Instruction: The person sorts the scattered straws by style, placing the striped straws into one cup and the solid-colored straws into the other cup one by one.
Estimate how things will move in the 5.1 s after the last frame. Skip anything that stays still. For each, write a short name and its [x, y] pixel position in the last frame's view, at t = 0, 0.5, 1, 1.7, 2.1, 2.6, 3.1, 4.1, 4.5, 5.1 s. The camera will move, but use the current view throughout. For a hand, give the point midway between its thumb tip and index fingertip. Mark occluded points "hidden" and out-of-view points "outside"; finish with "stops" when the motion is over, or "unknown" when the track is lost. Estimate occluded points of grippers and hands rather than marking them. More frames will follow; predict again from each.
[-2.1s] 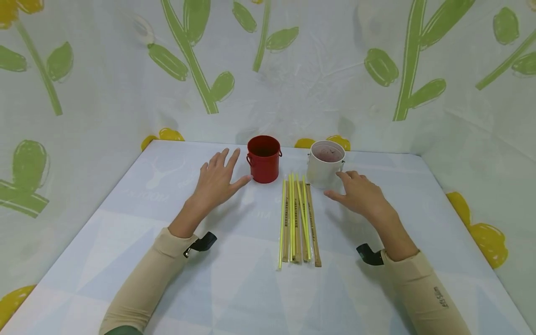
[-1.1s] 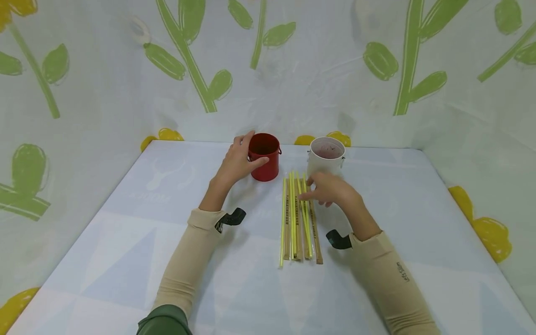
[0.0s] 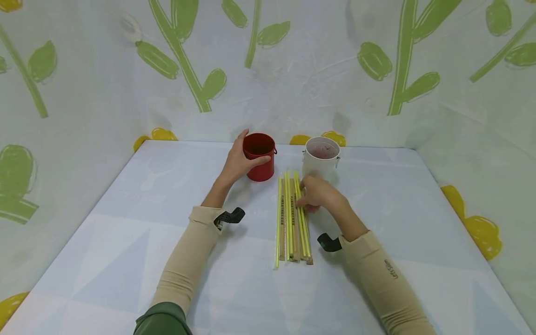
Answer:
yellow wrapped straw: [303, 214] [303, 214] [303, 214] [307, 213] [307, 205] [304, 191] [299, 175] [288, 141] [280, 119] [275, 88]
right hand: [296, 199] [296, 201] [297, 201] [298, 201] [298, 191] [297, 180] [294, 164] [285, 133] [277, 120] [272, 95]

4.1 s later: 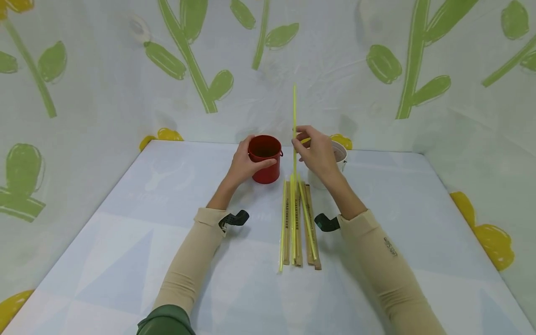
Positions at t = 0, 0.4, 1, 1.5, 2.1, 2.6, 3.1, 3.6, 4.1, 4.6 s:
yellow wrapped straw: [295, 143] [287, 121] [283, 90] [276, 104] [270, 121] [266, 124] stops
right hand: [292, 135] [284, 123] [279, 97] [272, 108] [267, 129] [270, 129] [286, 144] [301, 167] [302, 176] [301, 185]

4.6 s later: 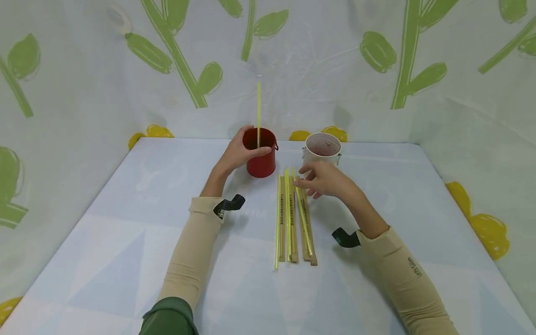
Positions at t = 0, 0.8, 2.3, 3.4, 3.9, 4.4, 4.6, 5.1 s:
yellow wrapped straw: [303, 215] [303, 216] [306, 213] [308, 207] [304, 199] [299, 183] [298, 176] [296, 160]
right hand: [295, 180] [294, 194] [295, 196] [297, 190] [295, 184] [294, 172] [295, 167] [296, 150]

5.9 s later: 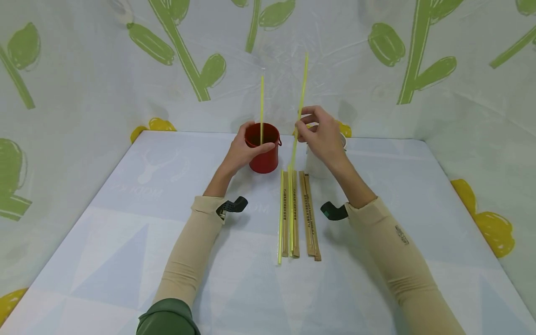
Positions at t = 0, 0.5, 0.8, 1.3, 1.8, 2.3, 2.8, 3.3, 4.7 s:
yellow wrapped straw: [300, 114] [296, 93] [295, 80] [292, 71] [287, 81] [280, 97] [275, 106] [271, 108] [264, 111]
right hand: [297, 117] [293, 99] [290, 90] [287, 83] [283, 91] [276, 107] [272, 117] [268, 119] [272, 127]

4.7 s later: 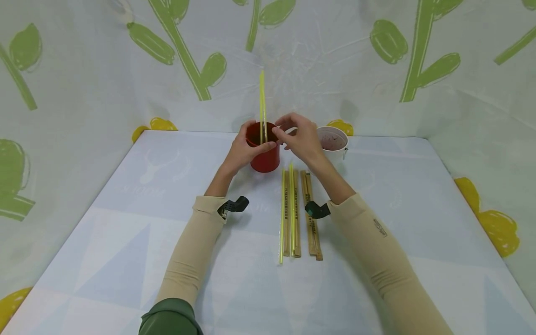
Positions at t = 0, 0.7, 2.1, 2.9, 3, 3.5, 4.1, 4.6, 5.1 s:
right hand: [273, 126] [281, 142] [281, 166] [275, 184] [275, 185] [275, 188] [278, 198] stops

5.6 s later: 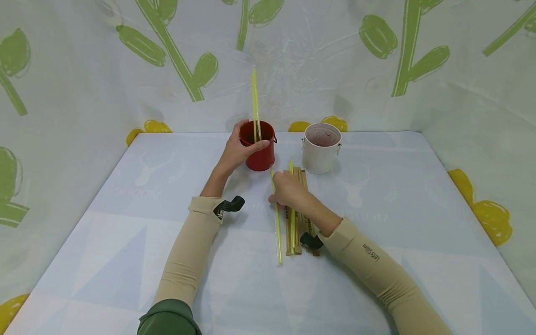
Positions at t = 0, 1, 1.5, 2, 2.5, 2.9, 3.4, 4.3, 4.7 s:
yellow wrapped straw: [277, 215] [279, 206] [278, 193] [279, 185] [279, 170] [280, 162] [281, 153] [282, 134] [280, 113]
right hand: [270, 197] [273, 176] [274, 167] [274, 162] [275, 152] [278, 144] [278, 142] [279, 126] [278, 108]

